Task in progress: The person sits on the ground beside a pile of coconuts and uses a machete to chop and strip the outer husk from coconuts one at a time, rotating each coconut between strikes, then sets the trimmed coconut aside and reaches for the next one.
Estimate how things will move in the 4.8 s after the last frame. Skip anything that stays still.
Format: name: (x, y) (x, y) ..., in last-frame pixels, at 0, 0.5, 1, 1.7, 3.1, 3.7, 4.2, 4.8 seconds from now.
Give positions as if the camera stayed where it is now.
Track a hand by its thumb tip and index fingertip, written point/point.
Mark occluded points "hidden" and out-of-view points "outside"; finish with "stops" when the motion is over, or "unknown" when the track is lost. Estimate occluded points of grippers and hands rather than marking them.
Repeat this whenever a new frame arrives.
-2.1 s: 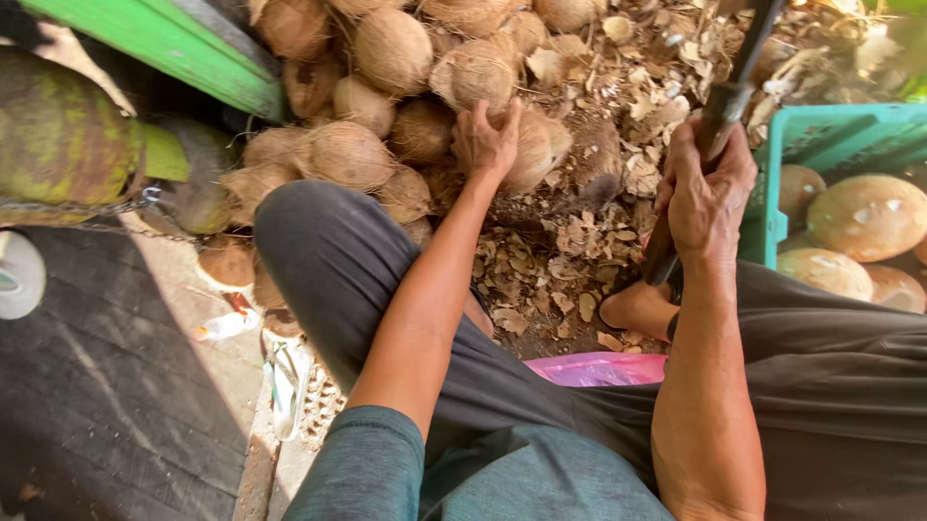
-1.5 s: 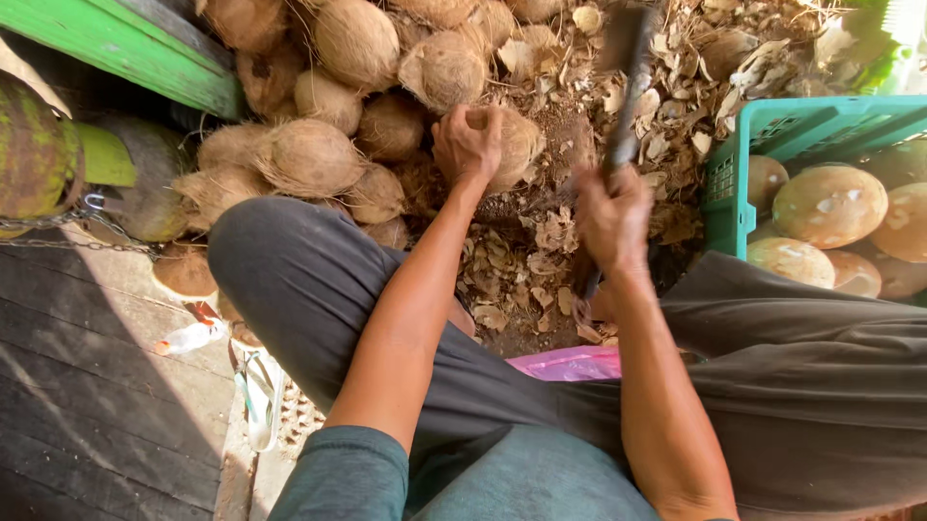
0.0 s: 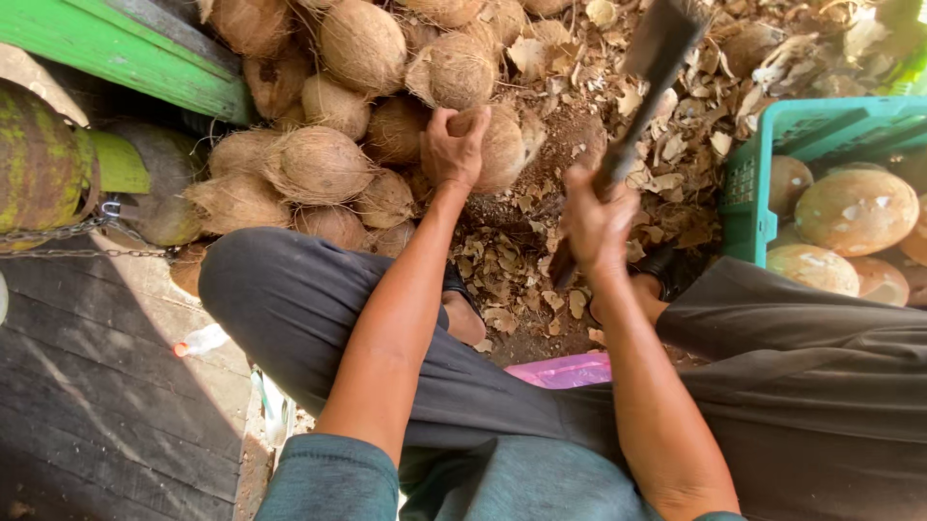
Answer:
wooden-handled machete: (620, 156) (548, 191) (591, 147) (571, 160) (571, 160) (571, 160) (575, 159) (672, 61)
brown husked coconut: (490, 145) (481, 155) (480, 160) (474, 157) (502, 138) (498, 137) (493, 142) (509, 149)
left hand: (489, 110)/(465, 121) (479, 116)/(465, 122) (468, 131)/(461, 123) (448, 123)/(449, 110) (549, 144)/(497, 88) (525, 165)/(494, 85) (506, 111)/(440, 106) (505, 115)/(456, 126)
right hand: (568, 176)/(574, 198) (534, 223)/(537, 225) (589, 182)/(603, 177) (516, 180)/(515, 128) (517, 277)/(530, 261) (859, 116)/(918, 97) (588, 218)/(612, 178) (641, 128)/(657, 105)

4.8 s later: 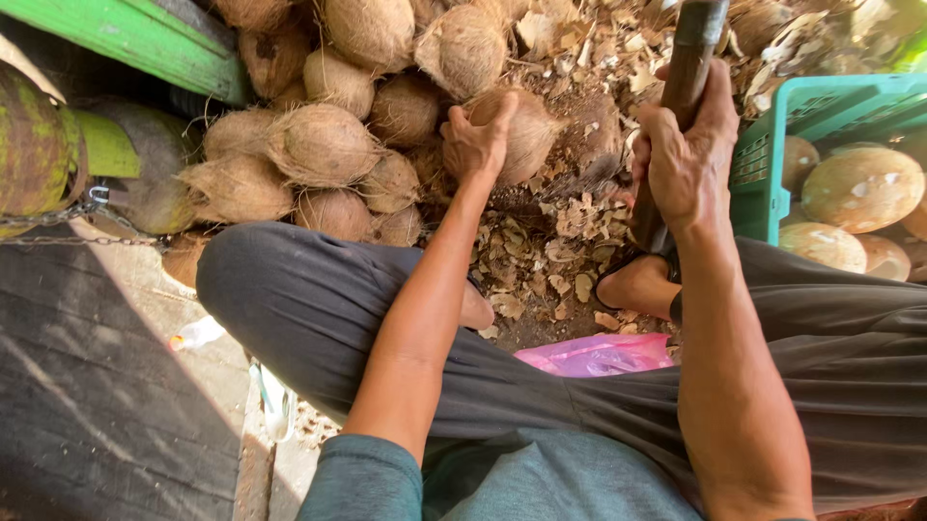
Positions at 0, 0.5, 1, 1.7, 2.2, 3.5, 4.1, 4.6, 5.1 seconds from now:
wooden-handled machete: (698, 32) (608, 158) (624, 142) (669, 134) (607, 147) (606, 135) (564, 164) (595, 151) (596, 148)
left hand: (508, 98)/(455, 112) (497, 87)/(466, 107) (493, 86)/(457, 109) (496, 89)/(459, 105) (492, 78)/(484, 102) (498, 82)/(485, 102) (493, 77)/(484, 100) (503, 84)/(491, 103) (507, 90)/(492, 105)
right hand: (654, 107)/(669, 83) (585, 194)/(592, 195) (588, 186)/(596, 207) (634, 167)/(642, 178) (580, 177)/(587, 199) (569, 171)/(582, 202) (547, 191)/(558, 211) (567, 178)/(584, 205) (568, 179)/(583, 204)

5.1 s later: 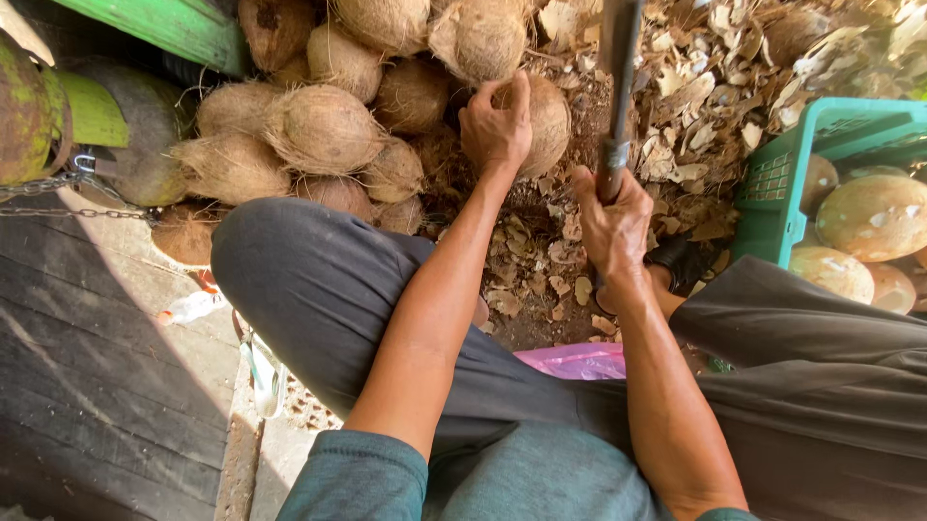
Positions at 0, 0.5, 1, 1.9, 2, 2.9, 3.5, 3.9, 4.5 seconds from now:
wooden-handled machete: (613, 151) (584, 170) (614, 154) (602, 167) (574, 166) (582, 157) (570, 173) (603, 160) (602, 163)
left hand: (524, 76)/(506, 88) (530, 96)/(496, 96) (509, 66)/(502, 98) (505, 63)/(505, 96) (505, 63)/(506, 95) (519, 73)/(506, 100) (527, 85)/(496, 96) (526, 77)/(511, 89) (517, 92)/(484, 95)
right hand: (580, 176)/(593, 204) (560, 204)/(575, 220) (582, 186)/(592, 214) (564, 183)/(574, 209) (557, 191)/(570, 212) (567, 175)/(574, 202) (561, 197)/(567, 218) (573, 187)/(586, 216) (577, 198)/(589, 221)

